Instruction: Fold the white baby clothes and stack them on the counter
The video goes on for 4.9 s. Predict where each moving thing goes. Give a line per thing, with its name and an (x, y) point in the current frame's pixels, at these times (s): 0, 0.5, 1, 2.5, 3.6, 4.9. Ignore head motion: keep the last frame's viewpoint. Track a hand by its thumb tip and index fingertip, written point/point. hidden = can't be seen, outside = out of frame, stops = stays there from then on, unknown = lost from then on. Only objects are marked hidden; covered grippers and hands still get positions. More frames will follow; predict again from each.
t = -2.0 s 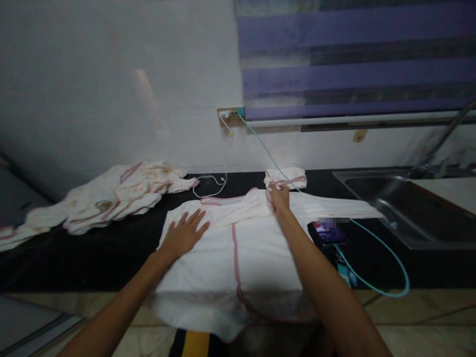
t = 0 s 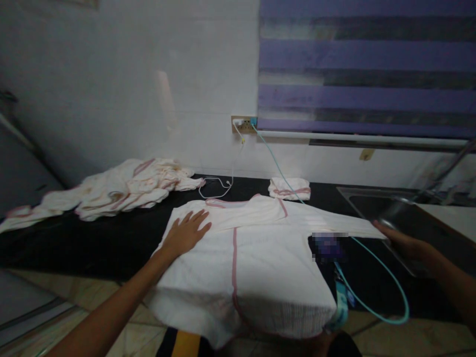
left hand: (208, 226)/(208, 214) (208, 226)/(208, 214) (208, 226)/(208, 214) (173, 206)/(178, 204) (206, 229)/(209, 222) (206, 199)/(210, 196)

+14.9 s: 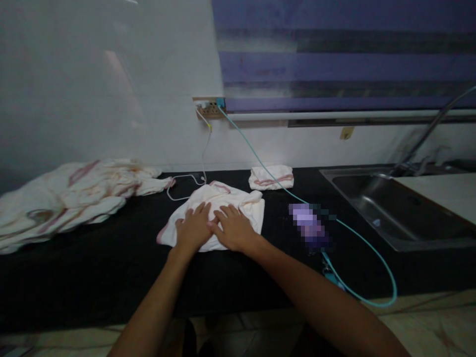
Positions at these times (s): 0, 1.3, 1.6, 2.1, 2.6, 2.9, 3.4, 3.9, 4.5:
white baby shirt with pink trim: (217, 211) (220, 239) (221, 266) (225, 279) (227, 278) (229, 279) (234, 277) (226, 294) (236, 292)
left hand: (215, 217)/(211, 204) (209, 254)/(203, 234) (182, 327)/(203, 274) (167, 337)/(205, 276) (166, 319)/(203, 279) (179, 320)/(210, 265) (185, 321)/(216, 276) (188, 252)/(203, 254) (216, 264)/(222, 244)
right hand: (208, 225)/(213, 214) (209, 313)/(208, 259) (252, 344)/(234, 264) outside/(240, 281) (295, 316)/(268, 263) (294, 315)/(256, 269) (294, 317)/(251, 283) (282, 270)/(275, 263) (259, 251)/(259, 246)

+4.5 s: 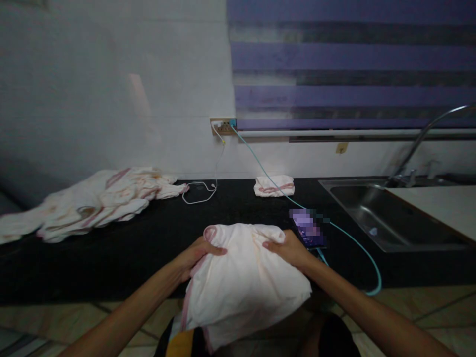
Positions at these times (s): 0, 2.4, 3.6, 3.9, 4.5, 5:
white baby shirt with pink trim: (244, 278) (272, 190) stops
left hand: (228, 252)/(232, 239) (274, 183)/(272, 176) (262, 202)/(265, 207) (257, 202)/(253, 209) (247, 200)/(239, 204) (250, 193)/(247, 204)
right hand: (263, 245)/(263, 243) (272, 179)/(274, 174) (270, 180)/(276, 175) (271, 180)/(277, 176) (249, 191)/(251, 205) (249, 190)/(250, 206)

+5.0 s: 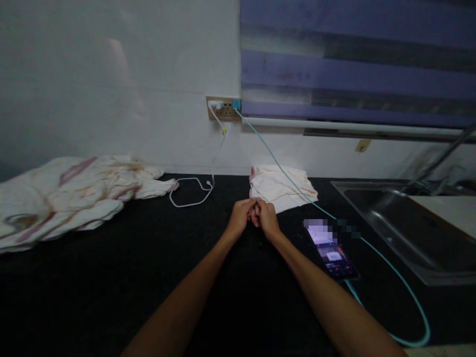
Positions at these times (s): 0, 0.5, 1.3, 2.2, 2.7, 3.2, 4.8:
small white garment with pink cuff: (157, 187) (157, 187) (157, 187) (154, 192) (161, 177) (186, 206) (210, 212)
left hand: (256, 200)/(252, 212) (257, 199)/(253, 214) (246, 197)/(243, 214) (162, 198)/(156, 194) (165, 182)/(168, 186) (229, 209)/(228, 212) unknown
right hand: (256, 195)/(257, 216) (252, 195)/(253, 214) (247, 201)/(256, 216) (239, 207)/(252, 223) (229, 224)/(241, 236) (220, 234)/(220, 212) (225, 224)/(230, 199)

